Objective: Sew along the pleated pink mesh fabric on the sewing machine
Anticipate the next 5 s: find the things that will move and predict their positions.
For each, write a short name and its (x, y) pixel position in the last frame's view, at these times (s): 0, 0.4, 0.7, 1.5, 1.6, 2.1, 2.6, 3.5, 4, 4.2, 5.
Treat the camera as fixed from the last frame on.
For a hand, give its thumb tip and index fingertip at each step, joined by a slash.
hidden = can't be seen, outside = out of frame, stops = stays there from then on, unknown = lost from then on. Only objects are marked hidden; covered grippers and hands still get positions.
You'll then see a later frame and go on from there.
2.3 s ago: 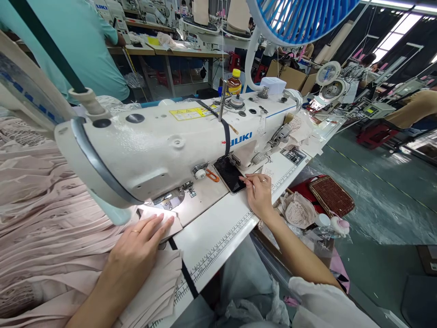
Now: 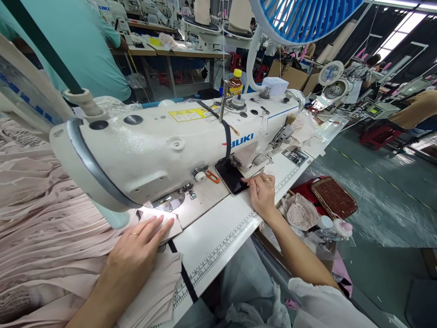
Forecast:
right hand: (252, 179)/(244, 184) (249, 181)/(244, 180) (248, 182)/(242, 183) (255, 181)/(246, 184) (255, 182)/(246, 184) (255, 180)/(246, 183) (258, 181)/(249, 187) (252, 181)/(245, 182) (245, 182)/(240, 179) (243, 183)/(240, 178) (250, 182)/(244, 182)

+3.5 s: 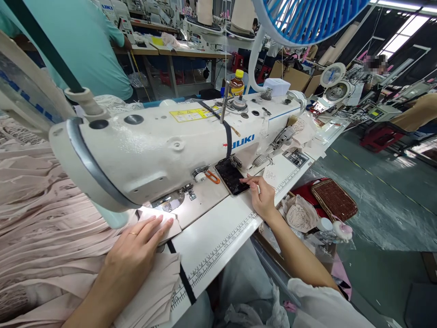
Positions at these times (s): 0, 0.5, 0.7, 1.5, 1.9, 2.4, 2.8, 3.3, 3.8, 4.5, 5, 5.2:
left hand: (145, 241)/(171, 221) (146, 240)/(171, 220) (146, 240)/(172, 221) (144, 241)/(171, 221) (144, 239)/(171, 220) (154, 237)/(171, 220) (152, 237)/(172, 220) stops

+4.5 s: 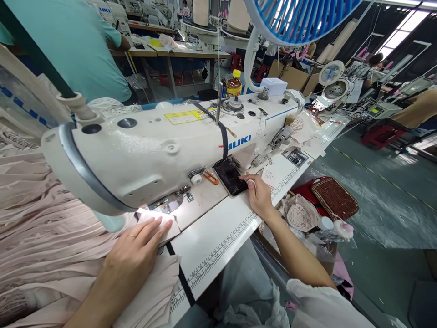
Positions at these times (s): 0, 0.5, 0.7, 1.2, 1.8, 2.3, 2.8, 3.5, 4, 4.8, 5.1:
pleated pink mesh fabric: (51, 235) (51, 235) (52, 234) (46, 236) (26, 259) (25, 259) outside outside outside outside outside
small pink fabric patch: hidden hidden hidden (267, 178) (268, 176) (188, 206) (183, 217) (178, 218) (177, 219) (180, 216) (181, 215)
left hand: (151, 240)/(170, 222) (148, 240)/(169, 222) (149, 239)/(169, 222) (146, 244)/(169, 222) (158, 248)/(174, 229) (157, 238)/(170, 218) (162, 240)/(171, 221) (165, 242)/(179, 219) (166, 238)/(177, 217) (167, 236)/(176, 216) (165, 234)/(174, 216)
right hand: (249, 181)/(242, 180) (251, 181)/(242, 182) (250, 181)/(241, 183) (267, 181)/(265, 179) (274, 170)/(271, 170) (199, 205)/(193, 206) (190, 211)/(191, 214) (177, 208)/(181, 213) (176, 212)/(177, 213) (189, 207)/(171, 209) (193, 206)/(169, 208)

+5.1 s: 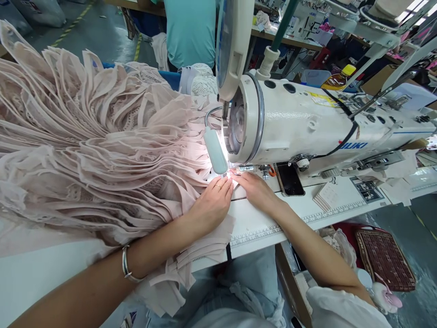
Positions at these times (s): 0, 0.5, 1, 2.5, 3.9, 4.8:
left hand: (225, 194)/(232, 184) (222, 192)/(232, 181) (222, 191)/(231, 180) (223, 187)/(227, 190) (218, 187)/(225, 183) (220, 182)/(219, 181)
right hand: (245, 184)/(226, 176) (243, 182)/(226, 175) (244, 182)/(226, 177) (246, 182)/(232, 182) (243, 187)/(227, 186) (242, 185)/(226, 177)

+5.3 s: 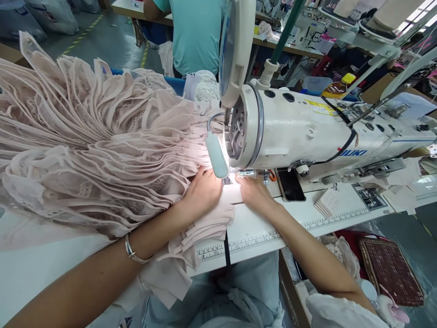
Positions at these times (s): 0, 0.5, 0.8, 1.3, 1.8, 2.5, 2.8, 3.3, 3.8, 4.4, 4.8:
pleated pink mesh fabric: (137, 164) (138, 162) (139, 162) (141, 163) (140, 163) (133, 171) (124, 175) (132, 166) (149, 163) stops
small pink fabric patch: hidden hidden hidden hidden hidden hidden hidden hidden (331, 197) (332, 195) (252, 196)
left hand: (219, 181)/(220, 184) (222, 181)/(223, 181) (222, 181)/(223, 182) (221, 180)/(223, 180) (221, 180)/(223, 177) (203, 205)/(208, 210) (175, 239)/(179, 253) (203, 213)/(229, 207) (216, 202)/(223, 197) (220, 200)/(231, 193) (215, 198)/(227, 188)
right hand: (244, 186)/(234, 185) (244, 186)/(231, 180) (243, 188)/(229, 178) (243, 187)/(229, 178) (239, 185)/(229, 182) (219, 215)/(219, 205) (229, 210)/(233, 214) (242, 217)/(246, 222) (330, 203)/(329, 204) (334, 200)/(331, 203) (260, 191)/(257, 192)

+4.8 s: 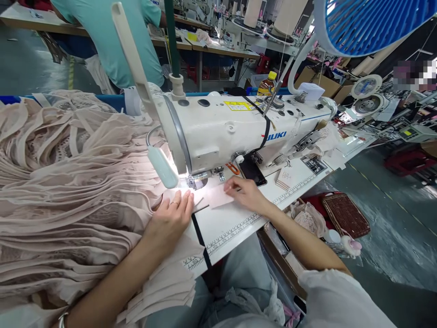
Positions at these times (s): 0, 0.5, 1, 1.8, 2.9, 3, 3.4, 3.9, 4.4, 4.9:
pleated pink mesh fabric: (89, 196) (71, 205) (64, 205) (63, 206) (68, 204) (69, 201) (68, 200) (70, 198) (71, 199) (70, 196)
small pink fabric patch: (218, 195) (203, 197) (197, 197) (199, 197) (206, 196) (205, 195) (205, 195) (205, 195) (199, 198) (201, 196)
left hand: (182, 209)/(194, 195) (188, 210)/(195, 196) (180, 205)/(192, 191) (187, 204)/(194, 197) (193, 204)/(201, 192) (193, 204)/(199, 192) (192, 202)/(199, 189) (193, 201)/(198, 188) (181, 196)/(188, 197) (189, 198)/(194, 196)
right hand: (224, 188)/(223, 189) (212, 193)/(208, 192) (201, 189)/(203, 194) (200, 196)/(194, 193) (211, 187)/(194, 186) (209, 187)/(193, 187) (208, 186)/(194, 187) (208, 185)/(194, 187) (212, 191)/(196, 192) (212, 188)/(198, 190)

